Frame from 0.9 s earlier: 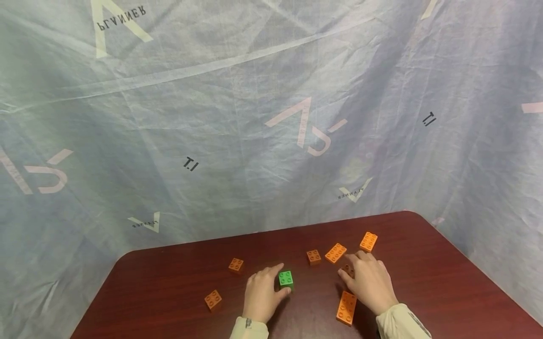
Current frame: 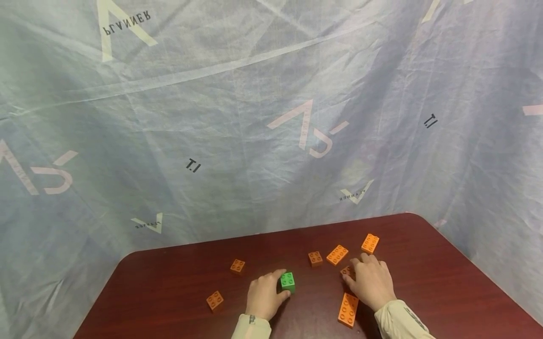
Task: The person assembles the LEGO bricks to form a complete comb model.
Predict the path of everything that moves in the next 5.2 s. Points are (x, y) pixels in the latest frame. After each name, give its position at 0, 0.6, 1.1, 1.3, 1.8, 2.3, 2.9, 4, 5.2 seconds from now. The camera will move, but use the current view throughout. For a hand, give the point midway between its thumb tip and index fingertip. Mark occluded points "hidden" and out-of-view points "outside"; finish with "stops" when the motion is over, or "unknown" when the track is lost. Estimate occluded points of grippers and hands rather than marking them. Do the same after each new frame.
green square brick: (288, 282) (288, 286) (289, 289) (289, 290) (290, 290) (290, 292) (291, 292) (291, 294) (292, 298)
brown square brick: (348, 272) (348, 273) (347, 273) (346, 274) (338, 270) (328, 263) (311, 269) (293, 282) (290, 287)
left hand: (289, 283) (290, 288) (290, 292) stops
right hand: (349, 275) (349, 278) (348, 279) (347, 279) (338, 272) (327, 266) (310, 270) (292, 283) (290, 289)

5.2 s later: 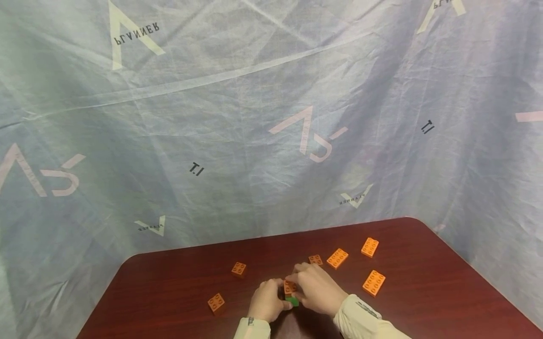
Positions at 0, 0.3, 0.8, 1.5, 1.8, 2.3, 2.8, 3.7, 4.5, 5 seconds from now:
right hand: (291, 291) (292, 292) (291, 292) (288, 291) (293, 291) (313, 291) (329, 296) (346, 307) (347, 316) (343, 313)

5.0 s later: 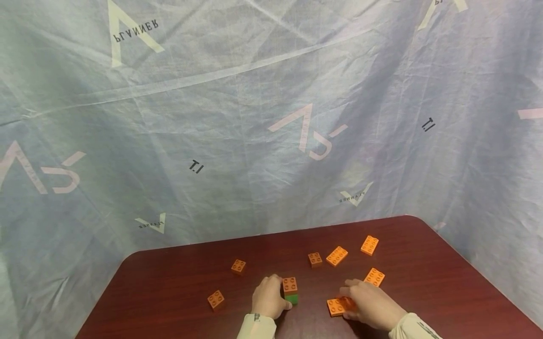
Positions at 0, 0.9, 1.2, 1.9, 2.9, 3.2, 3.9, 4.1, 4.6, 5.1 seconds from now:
flat orange rectangular brick: (342, 305) (331, 293) (324, 290) (310, 285) (302, 283) (299, 284) (296, 284) stops
right hand: (341, 310) (327, 298) (320, 294) (308, 288) (299, 284) (297, 286) (292, 286) stops

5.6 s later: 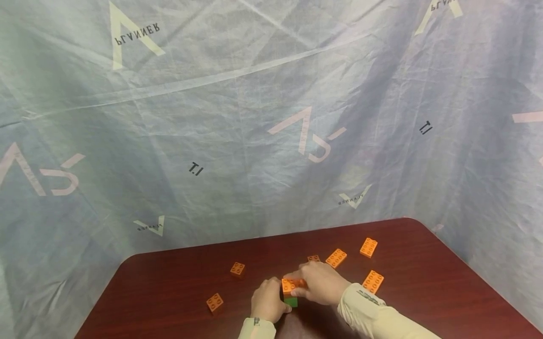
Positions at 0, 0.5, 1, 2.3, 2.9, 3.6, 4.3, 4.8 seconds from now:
right hand: (288, 288) (289, 287) (288, 288) (298, 279) (310, 264) stops

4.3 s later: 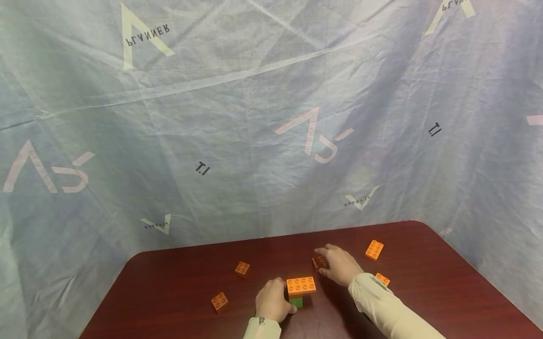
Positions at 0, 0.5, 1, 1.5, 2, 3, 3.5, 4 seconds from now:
brown square brick: (320, 262) (318, 262) (316, 263) (316, 265) (315, 265) (309, 264) (300, 270) (294, 279)
right hand: (318, 263) (316, 266) (316, 267) (316, 272) (312, 268) (303, 265) (295, 272) (291, 280)

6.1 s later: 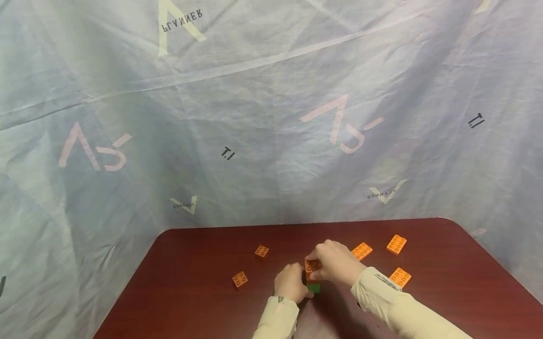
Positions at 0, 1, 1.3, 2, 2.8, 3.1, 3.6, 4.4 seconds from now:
flat orange rectangular brick: (315, 280) hidden hidden (323, 271) stops
right hand: (310, 271) (309, 273) (309, 273) (310, 269) (376, 252) (394, 267) (397, 278) (389, 282)

